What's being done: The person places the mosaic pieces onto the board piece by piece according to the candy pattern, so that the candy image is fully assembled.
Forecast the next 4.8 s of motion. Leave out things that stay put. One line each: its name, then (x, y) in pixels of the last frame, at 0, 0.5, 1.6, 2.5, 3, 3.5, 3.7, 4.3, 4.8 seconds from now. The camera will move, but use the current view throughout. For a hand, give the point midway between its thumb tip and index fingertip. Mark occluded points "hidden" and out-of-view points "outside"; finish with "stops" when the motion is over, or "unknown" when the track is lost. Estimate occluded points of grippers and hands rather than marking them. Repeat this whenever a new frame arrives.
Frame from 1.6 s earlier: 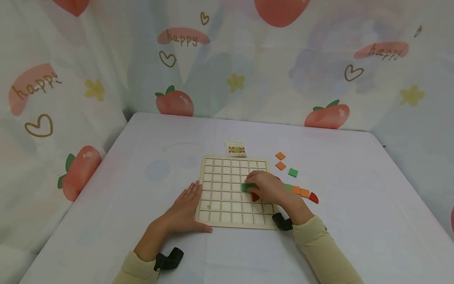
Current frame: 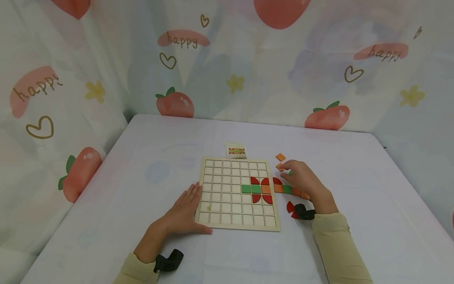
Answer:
green square tile: (292, 173) (293, 173) (288, 171) (269, 172) (261, 173) (250, 177) (248, 178) (239, 184) (237, 187)
right hand: (287, 173) (292, 172) (291, 174) (274, 174) (265, 176) (255, 180) (252, 182) (245, 189) (242, 191)

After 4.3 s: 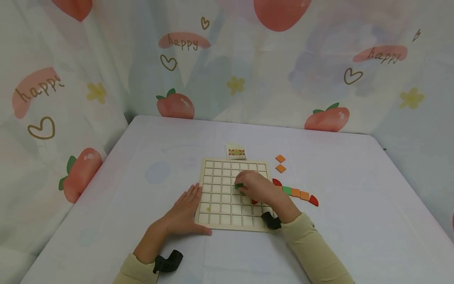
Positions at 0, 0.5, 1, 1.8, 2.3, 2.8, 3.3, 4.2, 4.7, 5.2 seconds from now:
right hand: (245, 190) (242, 192) (243, 194) (242, 194) (249, 187) (259, 186) (269, 181) (282, 187) (289, 189) (291, 191)

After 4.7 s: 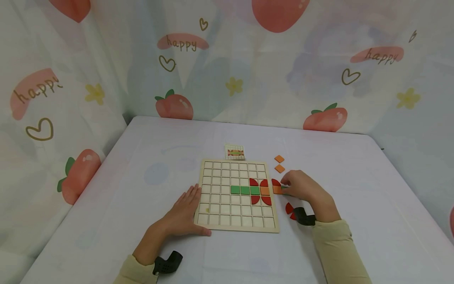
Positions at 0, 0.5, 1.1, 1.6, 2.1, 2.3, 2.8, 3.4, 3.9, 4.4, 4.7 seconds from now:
green square tile: (285, 189) (285, 190) (285, 190) (285, 190) (284, 186) (283, 185) (276, 184) (269, 185) (265, 186) (256, 188) (252, 189)
right hand: (288, 189) (290, 191) (290, 192) (290, 191) (288, 186) (287, 186) (280, 186) (274, 187) (270, 188) (262, 190) (258, 192)

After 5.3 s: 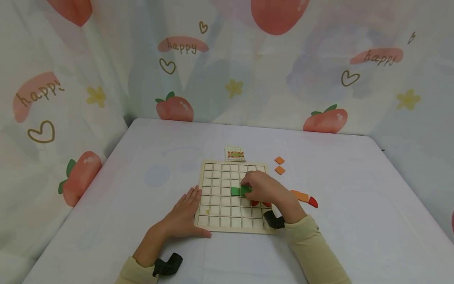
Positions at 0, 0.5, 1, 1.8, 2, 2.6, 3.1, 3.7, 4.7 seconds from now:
green square tile: (245, 189) (238, 189) (231, 189) (227, 191) stops
right hand: (251, 192) (247, 193) (238, 193) (236, 194) (236, 195) (235, 195) (234, 195) (246, 190) (270, 190)

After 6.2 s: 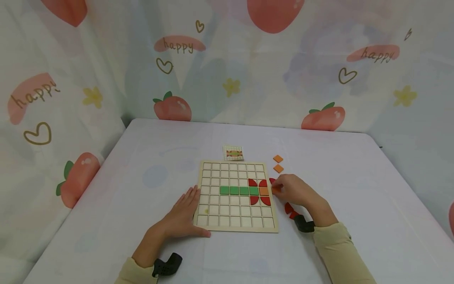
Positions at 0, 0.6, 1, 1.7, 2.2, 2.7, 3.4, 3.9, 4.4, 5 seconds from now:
orange square tile: (276, 189) (274, 186) (269, 182) (258, 182) (251, 181) (245, 180) stops
right hand: (280, 190) (279, 186) (273, 184) (262, 184) (255, 184) (249, 184) (251, 187) (249, 187) (249, 187) (262, 179)

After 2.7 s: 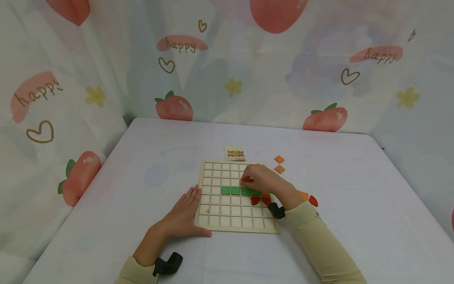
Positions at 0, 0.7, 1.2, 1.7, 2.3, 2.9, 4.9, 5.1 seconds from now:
right hand: (250, 184) (253, 187) (251, 187) (250, 187) (263, 180) (272, 176) (285, 170) (285, 170)

